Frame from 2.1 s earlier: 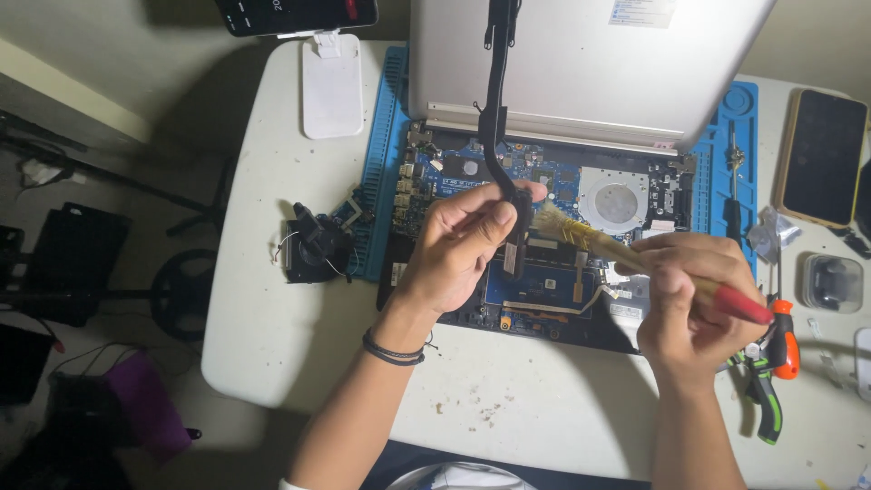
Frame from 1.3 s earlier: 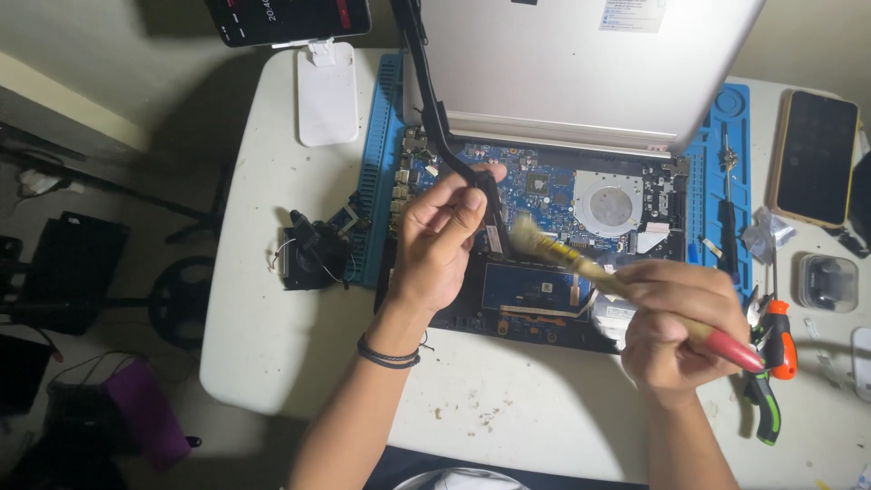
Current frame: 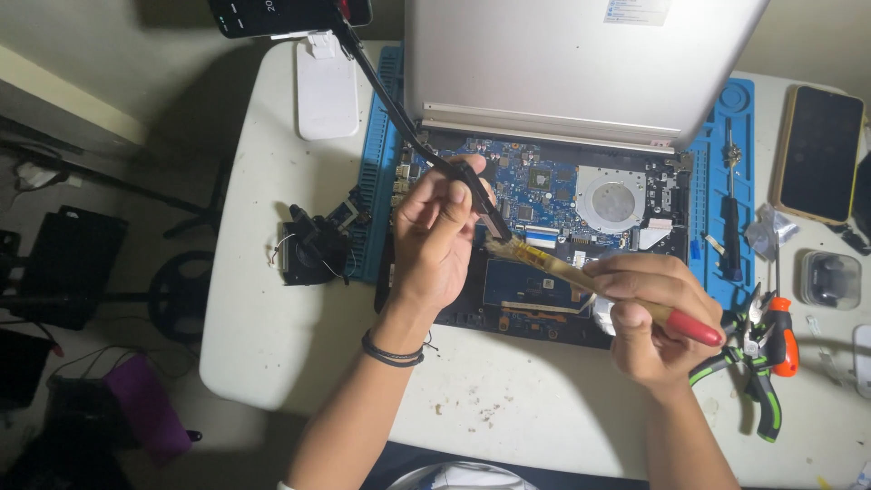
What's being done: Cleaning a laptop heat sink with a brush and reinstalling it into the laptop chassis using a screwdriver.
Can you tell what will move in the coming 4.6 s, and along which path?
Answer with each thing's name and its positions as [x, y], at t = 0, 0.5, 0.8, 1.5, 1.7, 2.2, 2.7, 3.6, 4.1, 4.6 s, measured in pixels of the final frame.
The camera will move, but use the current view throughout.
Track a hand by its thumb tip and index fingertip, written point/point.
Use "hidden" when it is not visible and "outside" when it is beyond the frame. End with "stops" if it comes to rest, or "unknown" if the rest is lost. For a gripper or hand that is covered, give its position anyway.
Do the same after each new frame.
black laptop heat sink with heat pipe: [401, 121] [429, 119] [459, 118] [572, 124] [571, 134] [611, 153] [583, 143] [532, 133] [490, 111] [510, 117]
wooden paintbrush with red tip: [604, 289] [675, 273] [635, 298] [695, 267] [666, 275] [646, 287] [651, 294] [580, 292] [592, 275] [589, 278]
left hand: [466, 192]/[478, 168] [484, 197]/[503, 179] [497, 203]/[520, 183] [524, 220]/[547, 229] [521, 223]/[508, 254] [524, 232]/[574, 235] [505, 217]/[564, 192] [477, 198]/[528, 172] [467, 185]/[505, 153] [478, 190]/[511, 189]
right hand: [627, 301]/[609, 288] [743, 319]/[716, 283] [668, 302]/[644, 297] [755, 310]/[732, 267] [711, 310]/[691, 276] [691, 323]/[667, 296] [690, 315]/[670, 297] [589, 330]/[589, 304] [613, 320]/[600, 283] [607, 315]/[595, 281]

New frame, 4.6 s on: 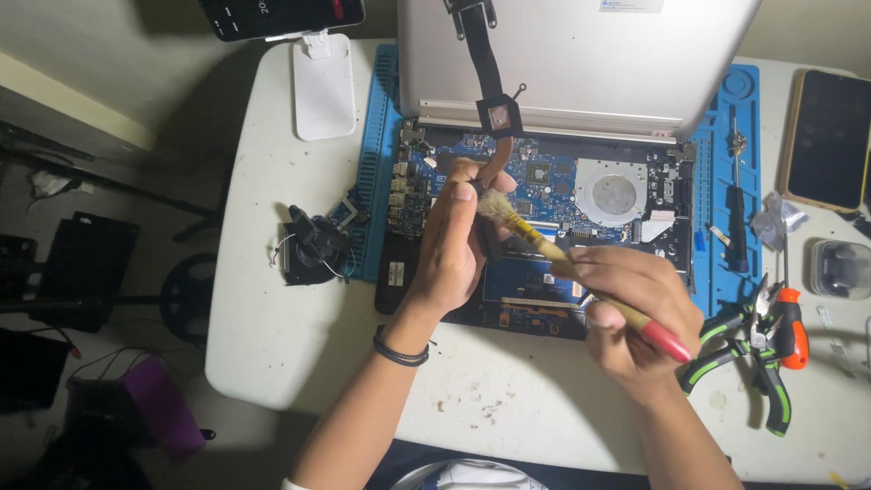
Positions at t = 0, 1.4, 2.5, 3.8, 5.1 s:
black laptop heat sink with heat pipe: [498, 114] [473, 111] [486, 113] [469, 117] [397, 122]
wooden paintbrush with red tip: [581, 275] [589, 297] [647, 282] [606, 278] [594, 281]
left hand: [468, 189]/[503, 186] [449, 187]/[488, 179] [490, 203]/[491, 161] [500, 209]/[501, 181] [458, 187]/[450, 168]
right hand: [600, 312]/[588, 277] [602, 320]/[593, 299] [694, 320]/[667, 284] [642, 314]/[618, 282] [618, 283]/[595, 277]

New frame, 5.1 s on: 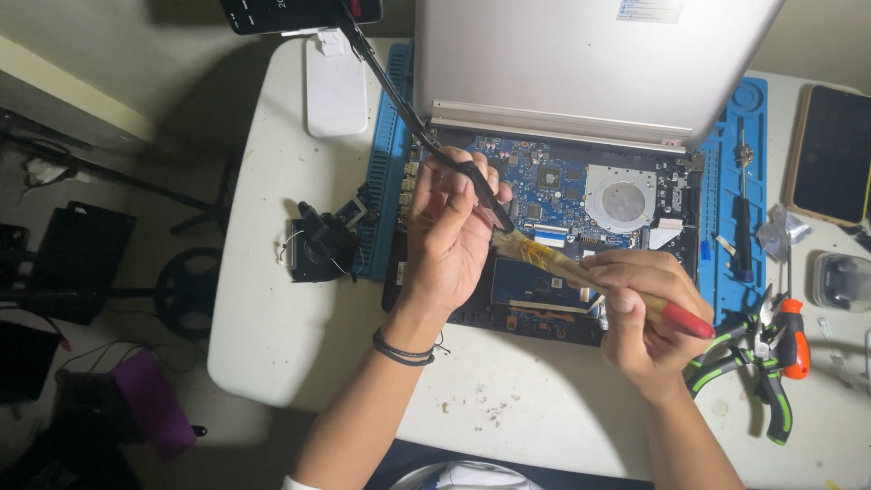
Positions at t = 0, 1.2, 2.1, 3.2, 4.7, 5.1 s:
black laptop heat sink with heat pipe: [412, 118] [483, 123] [554, 120] [544, 129] [550, 124] [523, 111]
wooden paintbrush with red tip: [602, 283] [638, 289] [686, 278] [602, 289] [581, 299] [562, 316]
left hand: [470, 185]/[463, 166] [516, 199]/[522, 186] [529, 220]/[544, 201] [498, 189]/[570, 182] [446, 192]/[556, 179] [453, 187]/[526, 193]
right hand: [626, 286]/[603, 279] [662, 285]/[642, 286] [746, 305]/[727, 281] [632, 328]/[620, 294] [593, 338]/[579, 307] [565, 343]/[552, 319]

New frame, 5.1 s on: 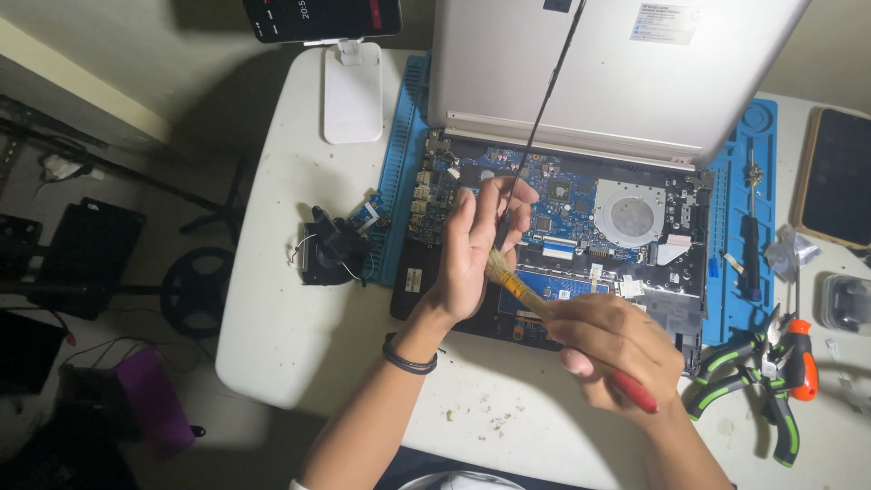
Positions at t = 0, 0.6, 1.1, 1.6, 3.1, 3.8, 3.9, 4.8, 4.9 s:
black laptop heat sink with heat pipe: [536, 125] [473, 128] [471, 127] [512, 137] [535, 155] [525, 135] [522, 134] [552, 144] [537, 137]
wooden paintbrush with red tip: [569, 328] [590, 334] [614, 330] [627, 319] [662, 317] [645, 308] [622, 302] [664, 269] [663, 267]
left hand: [465, 197]/[536, 205] [495, 206]/[505, 196] [472, 188]/[512, 175] [492, 206]/[531, 177] [526, 228]/[526, 230] [506, 208]/[506, 215] [503, 206]/[506, 209] [491, 199]/[519, 213] [491, 201]/[516, 217]
right hand: [572, 356]/[559, 331] [604, 347]/[582, 329] [631, 347]/[602, 323] [653, 340]/[638, 318] [696, 341]/[676, 316] [674, 321]/[656, 304] [647, 322]/[631, 300] [683, 265]/[663, 258] [650, 259]/[677, 283]

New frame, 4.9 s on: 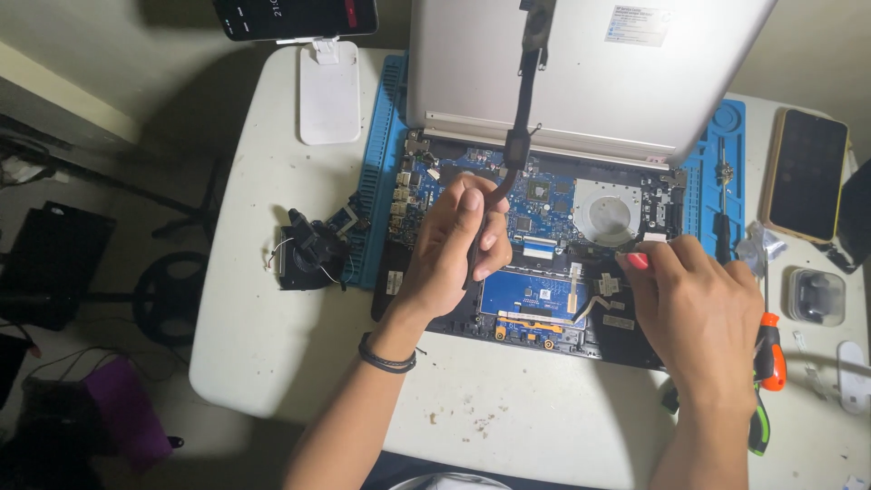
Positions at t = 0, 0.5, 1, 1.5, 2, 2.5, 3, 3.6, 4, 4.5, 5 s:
black laptop heat sink with heat pipe: [520, 133] [535, 138] [540, 128] [577, 139] [518, 202] [520, 198] [531, 197] [522, 188] stops
wooden paintbrush with red tip: [644, 261] [646, 283] [575, 286] stops
left hand: [475, 197]/[501, 213] [510, 221]/[530, 222] [535, 243]/[559, 223] [560, 273]/[561, 201] [396, 182]/[429, 157] [408, 184]/[434, 174] [412, 188]/[433, 165] [429, 191]/[440, 167] stops
right hand: [631, 253]/[657, 276] [597, 288]/[645, 257] [515, 285]/[524, 251] [552, 265]/[560, 245] [634, 226]/[632, 209] [637, 199]/[638, 195] [651, 196]/[651, 199] [645, 192]/[636, 189] [650, 202]/[631, 183] [637, 193]/[618, 165] [640, 195]/[627, 169]

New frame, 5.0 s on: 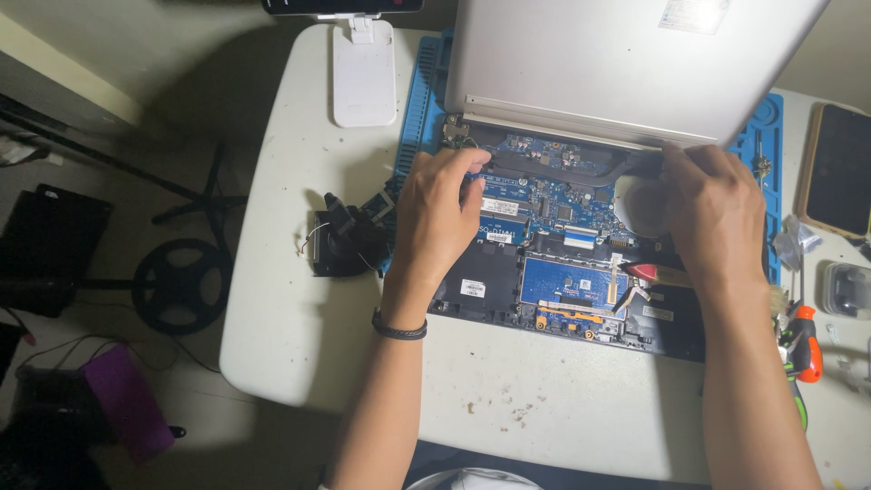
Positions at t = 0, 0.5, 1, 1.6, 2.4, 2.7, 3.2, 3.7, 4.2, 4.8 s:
wooden paintbrush with red tip: [680, 278] [680, 278] [680, 278] [680, 278] [680, 278] [680, 278] [680, 278] [680, 278] [680, 278] [757, 271]
left hand: [475, 182]/[486, 160] [477, 181]/[487, 163] [476, 182]/[486, 163] [475, 182]/[487, 163] [480, 183]/[489, 161] [479, 179]/[487, 164] [481, 182]/[486, 162] [474, 178]/[481, 163] [469, 181]/[491, 152] [517, 204]/[548, 165]
right hand: [681, 189]/[669, 162] [675, 178]/[665, 162] [672, 178]/[664, 158] [677, 179]/[663, 164] [676, 171]/[672, 167] [670, 178]/[667, 168] [676, 174]/[671, 170] [606, 191]/[607, 171] [662, 206]/[650, 188] [677, 291]/[684, 279]

